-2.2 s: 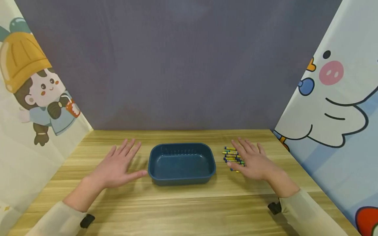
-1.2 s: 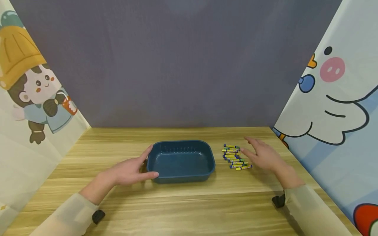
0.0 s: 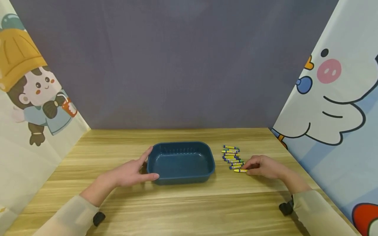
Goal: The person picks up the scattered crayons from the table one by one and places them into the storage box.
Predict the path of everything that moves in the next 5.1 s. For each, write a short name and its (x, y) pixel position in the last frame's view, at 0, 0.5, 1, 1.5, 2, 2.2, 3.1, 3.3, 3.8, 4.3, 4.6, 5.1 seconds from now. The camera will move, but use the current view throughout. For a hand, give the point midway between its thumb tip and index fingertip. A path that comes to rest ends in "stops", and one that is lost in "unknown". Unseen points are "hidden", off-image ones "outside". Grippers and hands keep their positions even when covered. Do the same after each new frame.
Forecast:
yellow crayon: (242, 171) (220, 155) (184, 151) (166, 158) (163, 160) stops
right hand: (247, 173) (225, 157) (189, 153) (170, 160) (167, 161) (168, 161) (167, 158) (165, 154) (202, 142) (235, 145) stops

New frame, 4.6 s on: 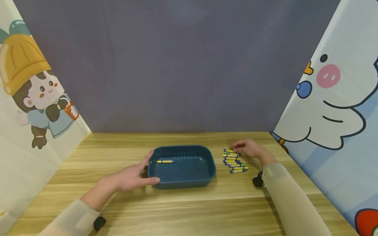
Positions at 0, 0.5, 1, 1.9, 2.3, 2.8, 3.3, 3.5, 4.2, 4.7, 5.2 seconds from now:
dark blue crayon with yellow wrapper: (230, 151) (230, 150) (230, 150) (204, 146) (180, 157) (164, 163) stops
right hand: (234, 149) (234, 150) (234, 150) (207, 148) (182, 157) (165, 164) (166, 165) (167, 166) (166, 165) (168, 156) (197, 149)

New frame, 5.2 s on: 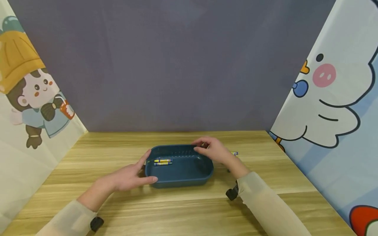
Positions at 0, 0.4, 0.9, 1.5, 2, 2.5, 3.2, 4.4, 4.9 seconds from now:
green crayon with yellow wrapper: (230, 153) (230, 153) (230, 153) (231, 152) (231, 145) (212, 144) (178, 153) (163, 168) (163, 167)
right hand: (195, 148) (224, 146) (235, 151) (236, 153) (234, 147) (214, 146) (182, 154) (166, 168) (166, 167)

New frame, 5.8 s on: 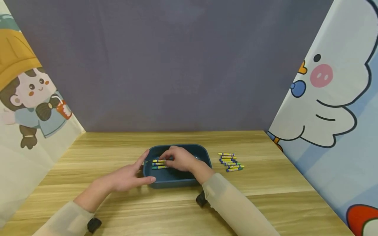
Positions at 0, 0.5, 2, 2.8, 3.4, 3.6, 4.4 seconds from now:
yellow crayon: (226, 154) (226, 154) (228, 154) (207, 147) (178, 157) (170, 160) (161, 170)
right hand: (162, 163) (184, 146) (232, 154) (212, 148) (182, 158) (174, 162) (163, 171)

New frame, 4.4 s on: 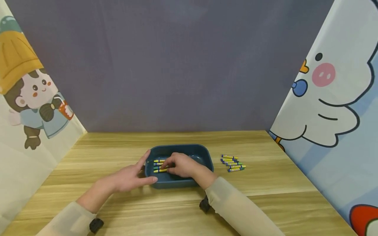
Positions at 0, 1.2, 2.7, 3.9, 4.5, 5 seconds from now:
orange-yellow crayon: (229, 157) (229, 157) (229, 157) (220, 146) (190, 153) (167, 163)
right hand: (165, 171) (164, 162) (233, 156) (225, 148) (195, 155) (172, 165)

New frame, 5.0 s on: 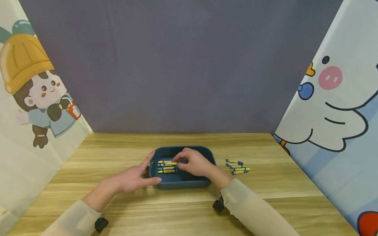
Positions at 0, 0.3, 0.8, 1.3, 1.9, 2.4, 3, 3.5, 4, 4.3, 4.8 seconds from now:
orange-yellow crayon: (171, 164) (170, 169) (169, 175) stops
blue crayon with yellow wrapper: (234, 161) (234, 161) (234, 161) (234, 161) (234, 161) (234, 161) (234, 161) (234, 159) (229, 152) (220, 149) (196, 155)
right hand: (176, 166) (174, 170) (173, 176) (173, 177) (174, 164) (214, 150) (235, 161) (238, 161) (234, 154) (225, 151) (200, 157)

